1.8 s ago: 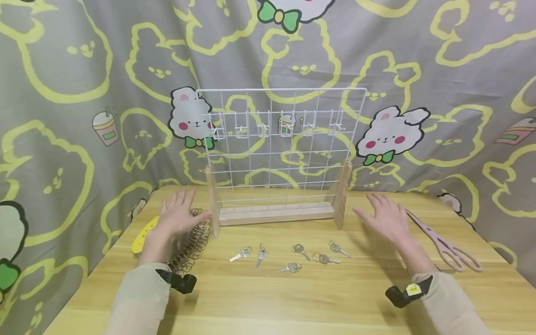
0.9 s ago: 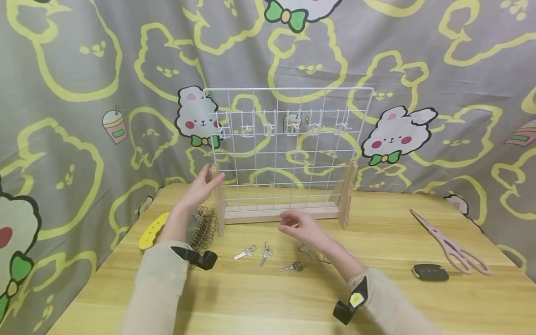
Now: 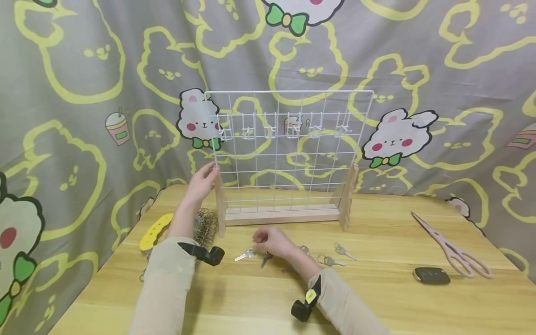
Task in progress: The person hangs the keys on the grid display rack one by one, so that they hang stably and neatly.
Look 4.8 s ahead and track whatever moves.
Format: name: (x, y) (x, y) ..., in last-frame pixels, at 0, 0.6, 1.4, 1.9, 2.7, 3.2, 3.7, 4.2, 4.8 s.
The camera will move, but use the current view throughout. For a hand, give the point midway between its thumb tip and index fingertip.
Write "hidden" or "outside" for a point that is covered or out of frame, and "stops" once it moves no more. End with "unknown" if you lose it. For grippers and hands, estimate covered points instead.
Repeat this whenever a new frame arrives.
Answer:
silver key with ring: (246, 255) (245, 255) (254, 248) (258, 219) (243, 176) (226, 160) (224, 148) stops
right hand: (252, 247) (252, 253) (257, 240) (260, 214) (243, 167) (227, 151) (225, 139) stops

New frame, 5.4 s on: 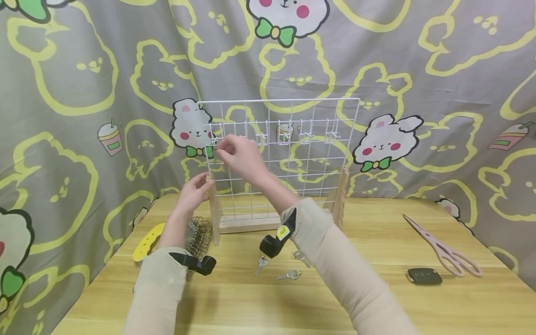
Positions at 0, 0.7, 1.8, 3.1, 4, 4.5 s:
silver key with ring: (261, 263) (261, 263) (261, 263) (264, 239) (267, 198) (256, 171)
right hand: (218, 151) (261, 187) (262, 251) (265, 233) (266, 190) (256, 163)

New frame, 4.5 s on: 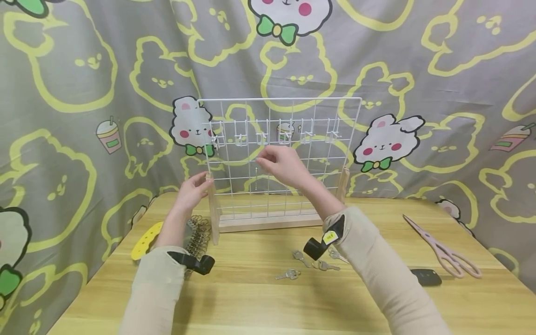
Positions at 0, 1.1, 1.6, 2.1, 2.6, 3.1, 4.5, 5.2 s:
silver key with ring: (257, 170) (243, 152) stops
right hand: (257, 163) (242, 143) (242, 140) (243, 147) (252, 164) (268, 190) (298, 269) (297, 276)

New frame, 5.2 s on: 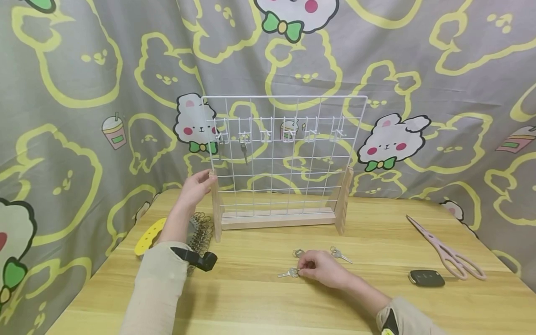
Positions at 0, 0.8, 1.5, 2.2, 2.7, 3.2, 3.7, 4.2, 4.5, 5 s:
silver key with ring: (291, 273) (295, 272) (299, 240) (287, 196) (281, 170) (274, 152) (272, 148) (272, 147) (271, 148) (267, 151)
right hand: (299, 275) (301, 266) (300, 232) (287, 186) (280, 161) (274, 143) (272, 136) (272, 135) (272, 137) (272, 143)

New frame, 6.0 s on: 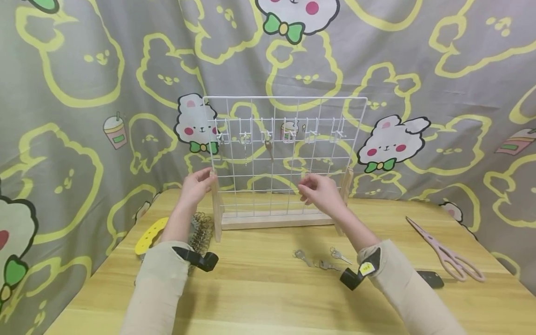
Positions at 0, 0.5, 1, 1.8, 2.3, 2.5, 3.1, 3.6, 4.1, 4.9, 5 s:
silver key with ring: (301, 255) (301, 255) (301, 255) (299, 254) (299, 255) (300, 255) (302, 253) (304, 239) (306, 206) (306, 169) (305, 166)
right hand: (299, 188) (305, 226) (298, 246) (294, 255) (296, 257) (296, 256) (298, 249) (303, 233) (308, 198) (307, 159) (306, 156)

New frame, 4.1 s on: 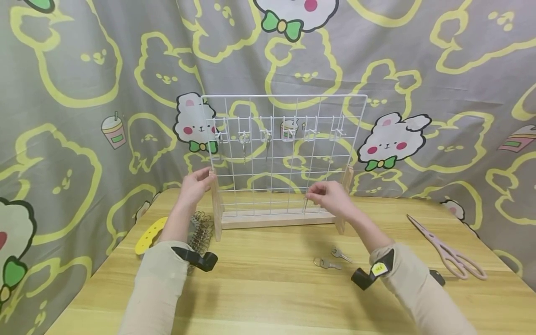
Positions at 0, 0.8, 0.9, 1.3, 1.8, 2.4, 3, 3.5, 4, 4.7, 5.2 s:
silver key with ring: (306, 205) (305, 168) (304, 165) (297, 152) (296, 147) (294, 147) stops
right hand: (307, 198) (306, 158) (305, 155) (299, 146) (296, 135) (296, 134) (294, 143) (299, 160) (308, 201) (319, 243) (318, 260)

